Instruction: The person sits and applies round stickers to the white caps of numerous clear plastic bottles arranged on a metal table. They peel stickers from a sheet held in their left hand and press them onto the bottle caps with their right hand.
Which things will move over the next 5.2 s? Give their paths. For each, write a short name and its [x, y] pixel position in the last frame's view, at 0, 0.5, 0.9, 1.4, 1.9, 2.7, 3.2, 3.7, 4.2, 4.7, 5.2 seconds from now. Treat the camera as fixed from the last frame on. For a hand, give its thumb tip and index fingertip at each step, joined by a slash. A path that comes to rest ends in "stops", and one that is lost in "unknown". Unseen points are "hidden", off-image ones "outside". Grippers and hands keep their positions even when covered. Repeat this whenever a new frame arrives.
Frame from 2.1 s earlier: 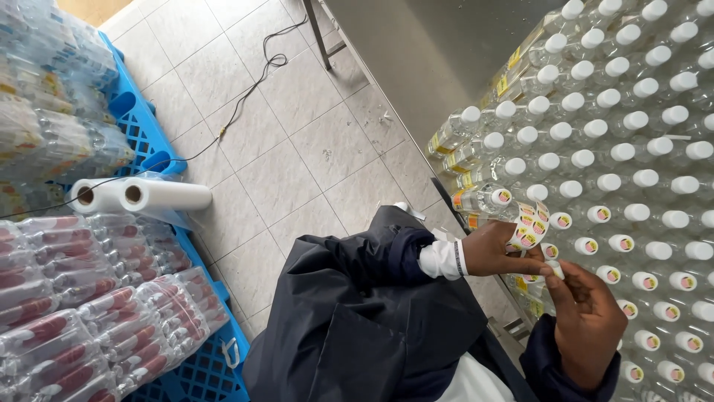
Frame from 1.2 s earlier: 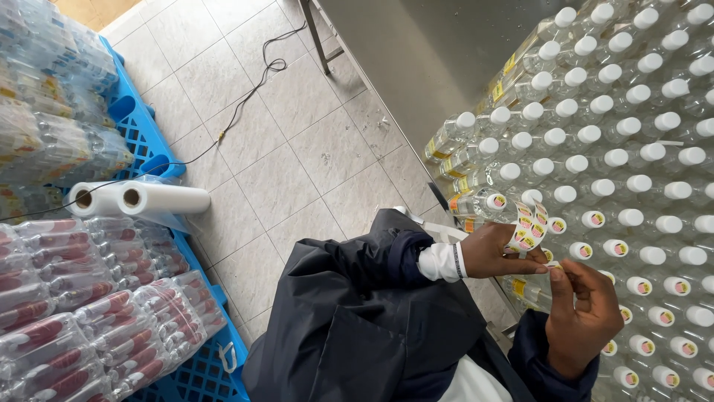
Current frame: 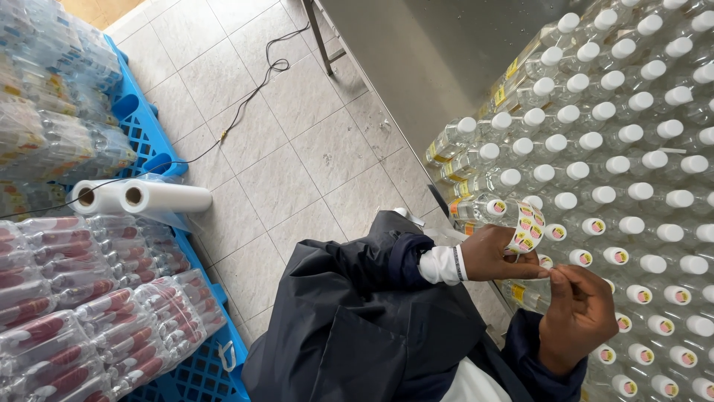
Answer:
strip of round stickers: [528, 230] [528, 224] [531, 224] [519, 239] [526, 240] [528, 238] [527, 245] [558, 262] [552, 256] [554, 265] [544, 271]
round pink and yellow sticker: [549, 269] [619, 288] [672, 303] outside [698, 330] stops
round pink and yellow sticker: hidden hidden hidden hidden hidden hidden hidden [567, 313] [565, 309] [594, 319] [661, 336]
left hand: [544, 273]/[521, 271] [543, 264]/[532, 262] [545, 265]/[534, 261] [536, 281]/[512, 280] [541, 283]/[517, 282] [543, 280]/[521, 281] [542, 284]/[519, 284] [566, 315]/[552, 307] [568, 303]/[576, 299] [563, 314]/[557, 313] [551, 312]/[540, 311]

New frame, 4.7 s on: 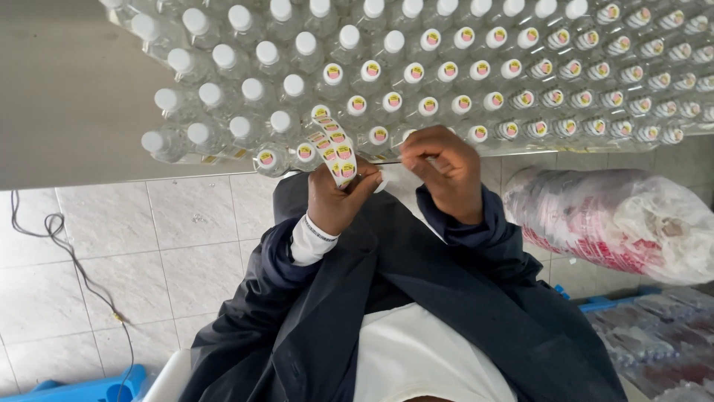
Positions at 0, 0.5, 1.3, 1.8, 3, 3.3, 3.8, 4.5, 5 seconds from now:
strip of round stickers: [337, 152] [340, 160] [332, 155] [344, 159] [436, 188] [393, 196] [154, 289] [175, 179] [308, 141]
empty white backing strip: hidden hidden hidden hidden [398, 299] [445, 272] [297, 205] outside outside
round pink and yellow sticker: [400, 148] [452, 84] [514, 5] [507, 5] hidden hidden hidden hidden hidden
left hand: [384, 173]/[380, 177] [380, 179]/[375, 186] [375, 174]/[371, 178] [385, 177]/[382, 179] [447, 227]/[438, 221] [409, 227]/[399, 226] [180, 283]/[199, 285] [205, 210]/[234, 197] [312, 165]/[323, 147]

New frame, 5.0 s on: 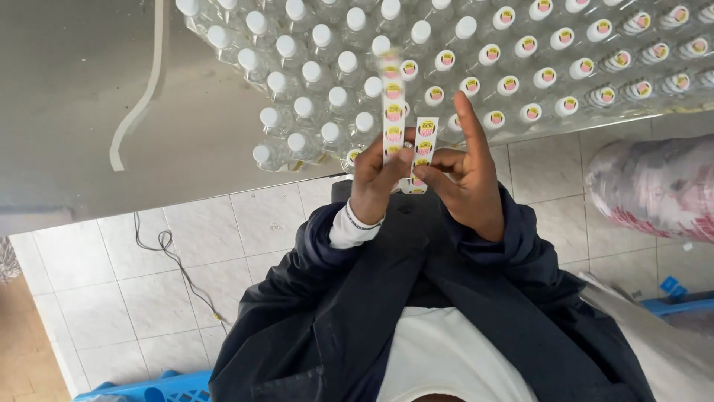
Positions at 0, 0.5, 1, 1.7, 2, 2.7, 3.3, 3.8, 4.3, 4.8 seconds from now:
strip of round stickers: [399, 128] [426, 124] [382, 162] [244, 185] [231, 203] [249, 185] [253, 184] [179, 173] [163, 168] [172, 170]
round pink and yellow sticker: hidden [460, 135] [420, 166] [241, 211] [219, 225] [248, 190] [224, 172] [206, 158] [226, 155] [223, 152]
left hand: [403, 151]/[412, 133] [453, 152]/[450, 142] [425, 173]/[412, 156] [268, 207]/[269, 203] [249, 221]/[250, 220] [276, 196]/[273, 191] [261, 203]/[258, 203] [187, 196]/[186, 203] [167, 189]/[166, 197] [175, 192]/[174, 199]
right hand: [420, 169]/[463, 99] [456, 143]/[462, 126] [428, 174]/[422, 158] [275, 205]/[270, 196] [256, 218]/[251, 214] [272, 193]/[270, 186] [255, 182]/[254, 183] [240, 159]/[247, 163] [258, 156]/[264, 157] [249, 160]/[268, 146]

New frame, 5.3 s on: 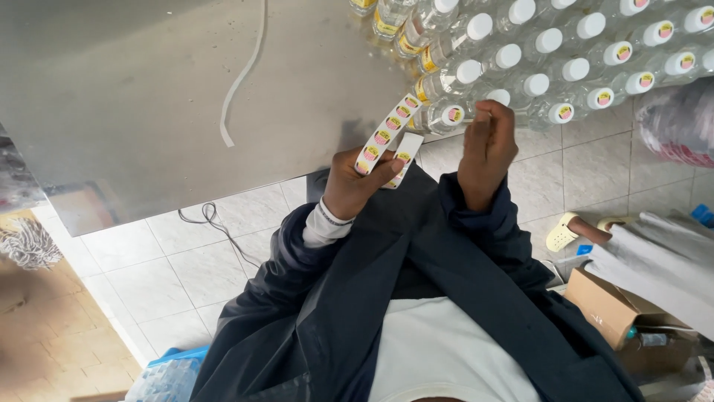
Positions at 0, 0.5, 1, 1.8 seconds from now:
round pink and yellow sticker: [404, 156] [418, 155] [421, 157] [497, 101]
left hand: [397, 163]/[397, 165] [414, 158]/[414, 152] [419, 157]/[416, 151] [412, 153]/[403, 152]
right hand: [482, 117]/[473, 111] [419, 161]/[419, 146] [424, 157]/[429, 151] [501, 98]/[506, 102]

